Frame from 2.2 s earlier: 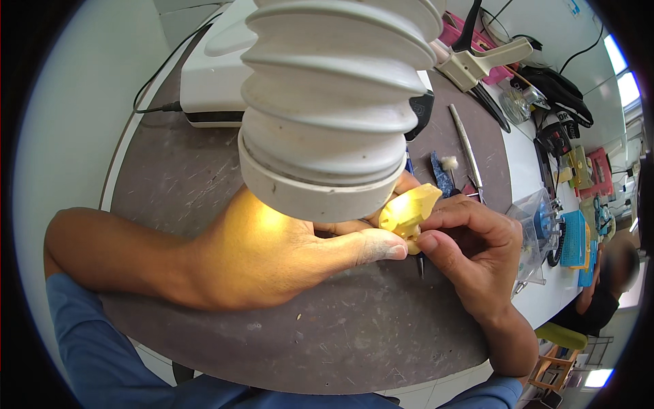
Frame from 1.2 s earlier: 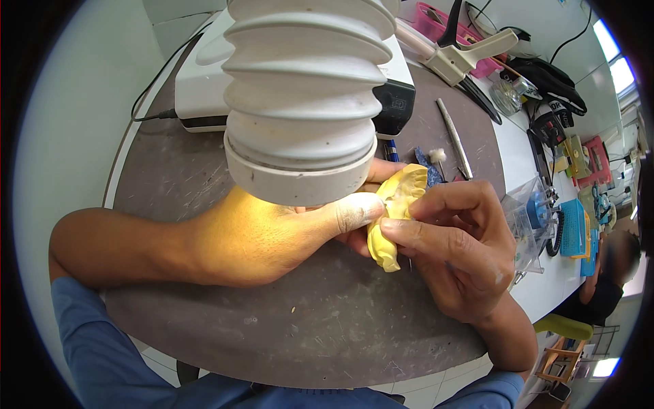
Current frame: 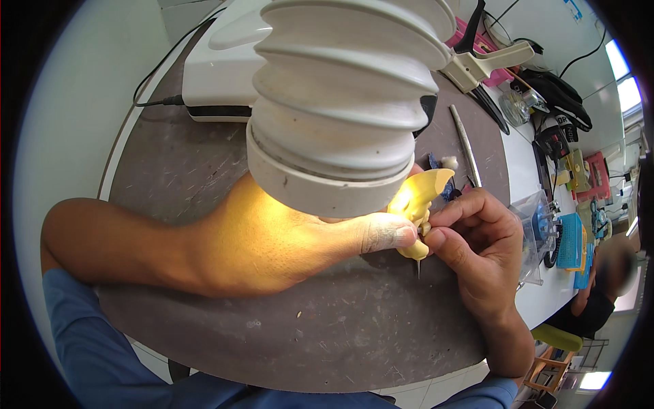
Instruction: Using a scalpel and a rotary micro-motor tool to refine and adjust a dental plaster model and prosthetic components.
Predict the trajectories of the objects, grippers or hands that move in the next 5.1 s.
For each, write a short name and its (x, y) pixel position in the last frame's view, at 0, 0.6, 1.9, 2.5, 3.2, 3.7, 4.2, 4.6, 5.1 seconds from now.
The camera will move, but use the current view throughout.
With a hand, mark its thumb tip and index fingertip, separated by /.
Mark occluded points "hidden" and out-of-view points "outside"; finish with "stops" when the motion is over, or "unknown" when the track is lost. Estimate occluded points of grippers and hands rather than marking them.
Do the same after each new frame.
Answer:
yellow dental plaster model: (415, 207) (413, 205) (405, 215) (413, 227) (409, 238) (408, 228) (387, 240) (384, 250) (367, 256)
small tooth-coloured dental crown: (426, 227) hidden hidden (427, 229) (426, 242) (417, 218) (395, 231) (378, 240) (358, 251)
left hand: (401, 240)/(403, 173) (401, 245)/(406, 175) (381, 249)/(408, 183) (399, 228)/(415, 193) (396, 254)/(409, 215) (399, 255)/(409, 181) (369, 267)/(394, 213) (368, 272)/(390, 229) (342, 261)/(361, 244)
right hand: (430, 234)/(433, 222) (434, 224)/(424, 218) (421, 236)/(421, 205) (437, 238)/(443, 193) (433, 244)/(438, 213) (416, 262)/(450, 202) (399, 263)/(414, 225) (395, 273)/(410, 236) (394, 265)/(386, 249)

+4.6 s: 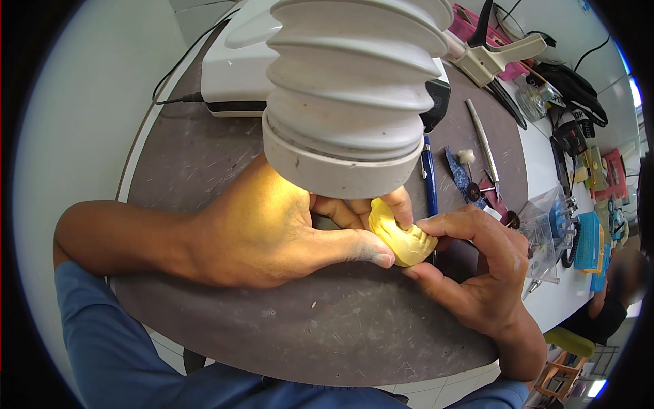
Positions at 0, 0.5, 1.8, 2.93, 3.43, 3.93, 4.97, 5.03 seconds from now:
yellow dental plaster model: (401, 238) (383, 244) hidden (381, 255) stops
small tooth-coloured dental crown: (395, 229) (375, 240) (407, 294) (399, 353) stops
black and silver rotary micro-motor handpiece: hidden hidden (534, 274) outside stops
left hand: (384, 260)/(406, 217) (359, 250)/(377, 232) (382, 298)/(413, 281) (384, 357)/(403, 343) stops
right hand: (411, 264)/(427, 226) (411, 256)/(403, 238) (544, 251)/(546, 275) (368, 394)/(429, 397) (371, 391)/(427, 394) (364, 395)/(424, 395) stops

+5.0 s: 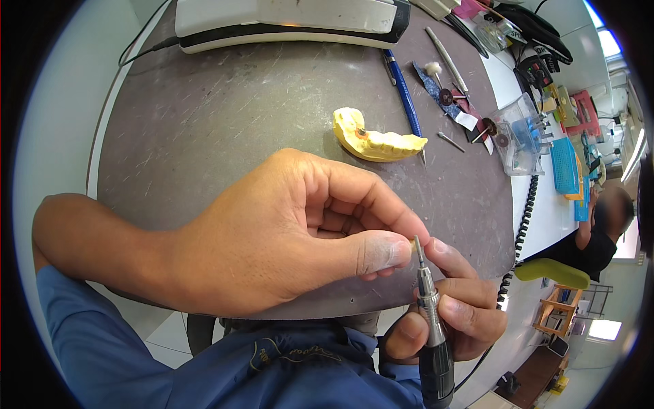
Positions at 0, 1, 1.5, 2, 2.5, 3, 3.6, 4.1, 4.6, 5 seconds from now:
small tooth-coloured dental crown: (413, 244) (411, 244) (411, 243) (407, 222) (407, 230) (405, 236) (402, 234) stops
black and silver rotary micro-motor handpiece: (433, 335) (436, 335) (431, 331) (513, 320) (507, 302) (495, 307) (503, 317) (511, 319) (483, 332) (485, 322)
right hand: (391, 316)/(450, 298) (389, 314)/(450, 298) (389, 313)/(453, 295) (482, 289)/(489, 258) (457, 266)/(470, 252) (456, 290)/(457, 260) (472, 282)/(465, 257) (458, 275)/(464, 255) (429, 288)/(447, 261) (434, 274)/(443, 258)

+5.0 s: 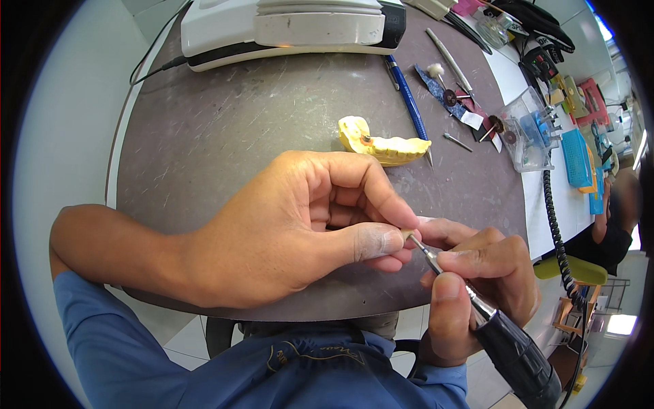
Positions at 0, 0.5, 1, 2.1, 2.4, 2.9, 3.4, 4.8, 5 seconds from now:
small tooth-coloured dental crown: (407, 235) (409, 240) (413, 236) (407, 243) (393, 234) (361, 132) (374, 134) hidden hidden
black and silver rotary micro-motor handpiece: (488, 321) (491, 321) (494, 321) (561, 318) (593, 235) (543, 190) stops
left hand: (398, 237)/(403, 225) (397, 243)/(403, 232) (399, 244)/(405, 235) (402, 251)/(408, 236) (386, 249)/(394, 220) (342, 123)/(360, 118) (353, 138)/(361, 125) (365, 170)/(378, 146) (347, 178)/(360, 144)
right hand: (438, 274)/(450, 259) (433, 275)/(455, 262) (427, 277)/(450, 261) (546, 273)/(516, 266) (577, 220)/(574, 228) (540, 193)/(554, 178) (409, 184)/(416, 135) (416, 182)/(412, 151) (408, 178)/(401, 152)

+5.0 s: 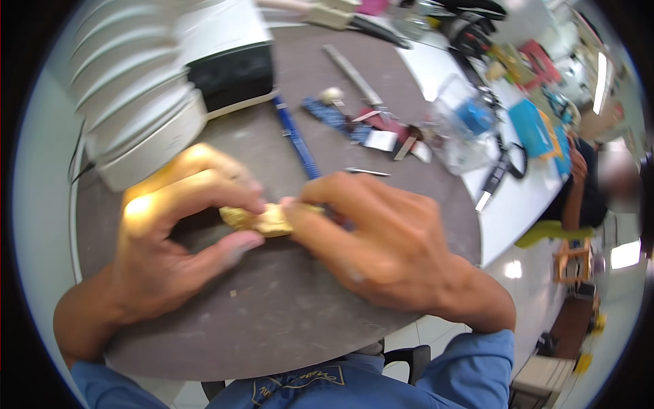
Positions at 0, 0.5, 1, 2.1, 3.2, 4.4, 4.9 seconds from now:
yellow dental plaster model: (268, 219) (264, 214) (290, 223) (276, 232) (267, 228) (248, 240) (237, 243)
left hand: (256, 251)/(256, 219) (258, 234)/(248, 161) (285, 245)/(280, 182) (281, 257)/(262, 189) (276, 262)/(258, 184) (233, 256)/(261, 217) (240, 260)/(248, 223)
right hand: (328, 227)/(309, 207) (299, 249)/(309, 218) (324, 202)/(326, 199) (304, 232)/(305, 216) (299, 237)/(301, 215) (314, 243)/(322, 228) (310, 243)/(317, 231)

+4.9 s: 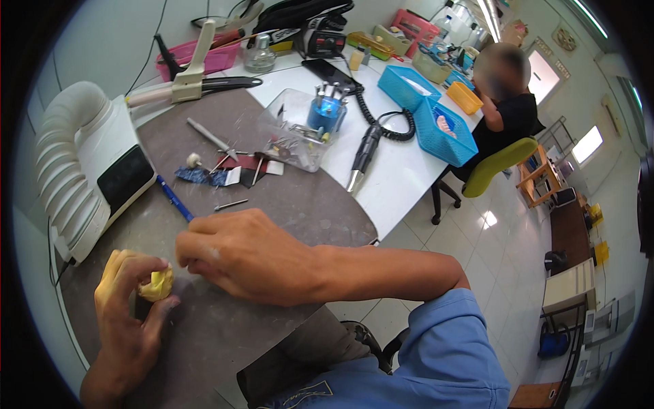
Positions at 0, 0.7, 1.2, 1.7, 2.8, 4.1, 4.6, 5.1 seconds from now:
yellow dental plaster model: (155, 284) (175, 265) (184, 266) (183, 264) (168, 279) (165, 271) (167, 267) (170, 265)
small tooth-coloured dental crown: hidden (195, 243) (193, 257) (196, 260) hidden hidden hidden hidden
blue plastic basket with a denture: (445, 132) (445, 132) (445, 132) (445, 132) (445, 132) (459, 112) (457, 106) (465, 113)
left hand: (168, 300)/(156, 269) (182, 281)/(169, 240) (190, 287)/(177, 241) (189, 285)/(175, 238) (183, 299)/(163, 273) (175, 293)/(147, 268) (172, 290)/(148, 266) (176, 287)/(154, 267)
right hand: (201, 271)/(199, 260) (197, 249)/(196, 232) (196, 258)/(197, 245) (196, 257)/(198, 249) (266, 254)/(278, 234) (458, 121)/(470, 122) (441, 98)/(447, 99) (392, 73)/(402, 76)

